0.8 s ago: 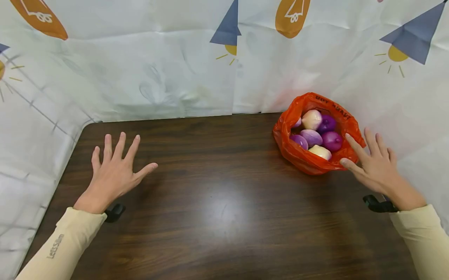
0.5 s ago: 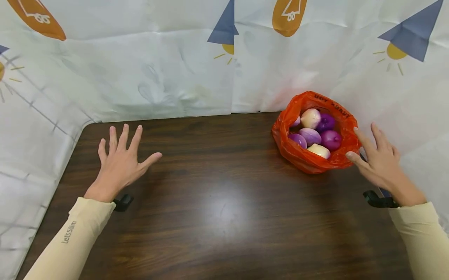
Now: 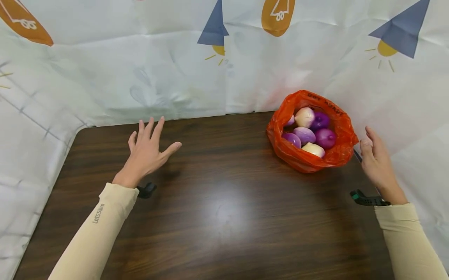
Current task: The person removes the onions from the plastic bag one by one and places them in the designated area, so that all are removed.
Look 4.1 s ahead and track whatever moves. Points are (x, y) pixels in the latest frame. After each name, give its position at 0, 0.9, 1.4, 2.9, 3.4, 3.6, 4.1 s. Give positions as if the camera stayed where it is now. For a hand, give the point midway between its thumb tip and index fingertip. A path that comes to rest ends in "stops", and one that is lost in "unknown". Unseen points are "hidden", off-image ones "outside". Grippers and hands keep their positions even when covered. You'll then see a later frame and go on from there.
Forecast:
red plastic bag: (311, 132) (311, 132) (311, 133) (304, 139) (288, 145) (280, 149) (254, 156)
white onion: (313, 150) (313, 150) (313, 150) (306, 157) (294, 163) (287, 166) (263, 173)
large purple onion: (292, 140) (292, 140) (292, 140) (283, 148) (271, 158) (262, 161) (238, 171)
pale purple and white onion: (304, 135) (304, 135) (304, 135) (296, 142) (282, 149) (274, 152) (249, 159)
left hand: (162, 130) (213, 113) (246, 110) (264, 117) (247, 130) (237, 135) (205, 147)
right hand: (362, 133) (353, 138) (346, 136) (339, 137) (323, 139) (315, 140) (287, 143)

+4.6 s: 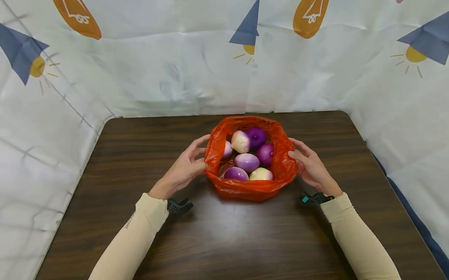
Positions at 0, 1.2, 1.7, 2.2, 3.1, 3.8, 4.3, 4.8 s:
red plastic bag: (250, 159) (221, 171) stops
white onion: (261, 175) (235, 188) stops
large purple onion: (236, 174) (209, 191) stops
pale purple and white onion: (247, 163) (221, 175) stops
left hand: (202, 151) (168, 171) (164, 154) (169, 144) (178, 149) stops
right hand: (284, 146) (257, 154) (272, 140) (241, 158) (228, 189) (229, 195) (228, 197) (230, 194)

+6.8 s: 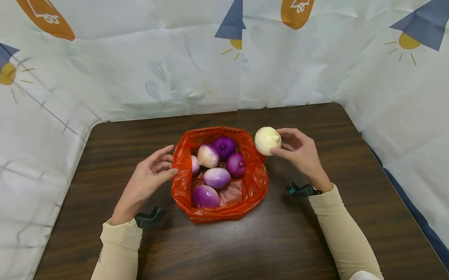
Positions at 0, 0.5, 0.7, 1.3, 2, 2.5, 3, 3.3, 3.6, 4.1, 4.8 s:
right hand: (269, 141) (273, 138) (274, 139) (276, 140) (274, 144) (274, 143) (276, 142) (276, 142) (281, 139) (278, 136) (261, 140)

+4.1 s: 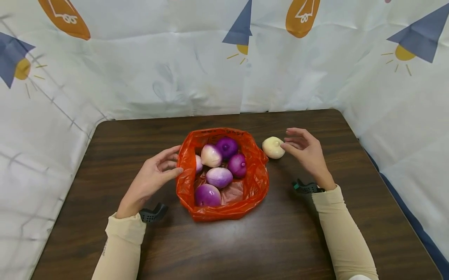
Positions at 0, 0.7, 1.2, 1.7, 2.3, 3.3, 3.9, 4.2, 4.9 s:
right hand: (280, 138) (263, 141) (240, 153) (217, 171) (197, 195) (195, 204) (197, 205) stops

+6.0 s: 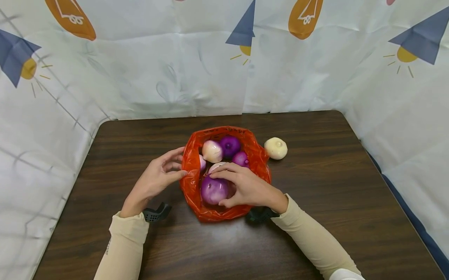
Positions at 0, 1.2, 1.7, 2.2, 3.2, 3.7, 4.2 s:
large purple onion: (215, 190) (230, 166) (245, 155) (263, 145) (297, 132) (298, 135) (298, 140)
right hand: (208, 193) (226, 169) (243, 156) (262, 145) (296, 133) (296, 136) (296, 139)

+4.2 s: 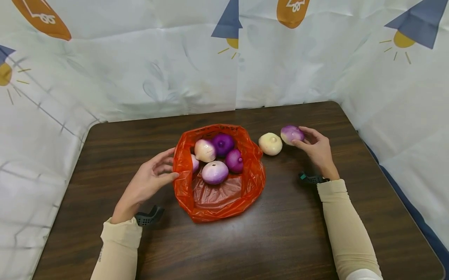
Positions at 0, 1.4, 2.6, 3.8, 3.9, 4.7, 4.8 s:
right hand: (291, 134) (297, 134) (264, 134) (206, 163) (205, 164) (206, 168) (206, 169)

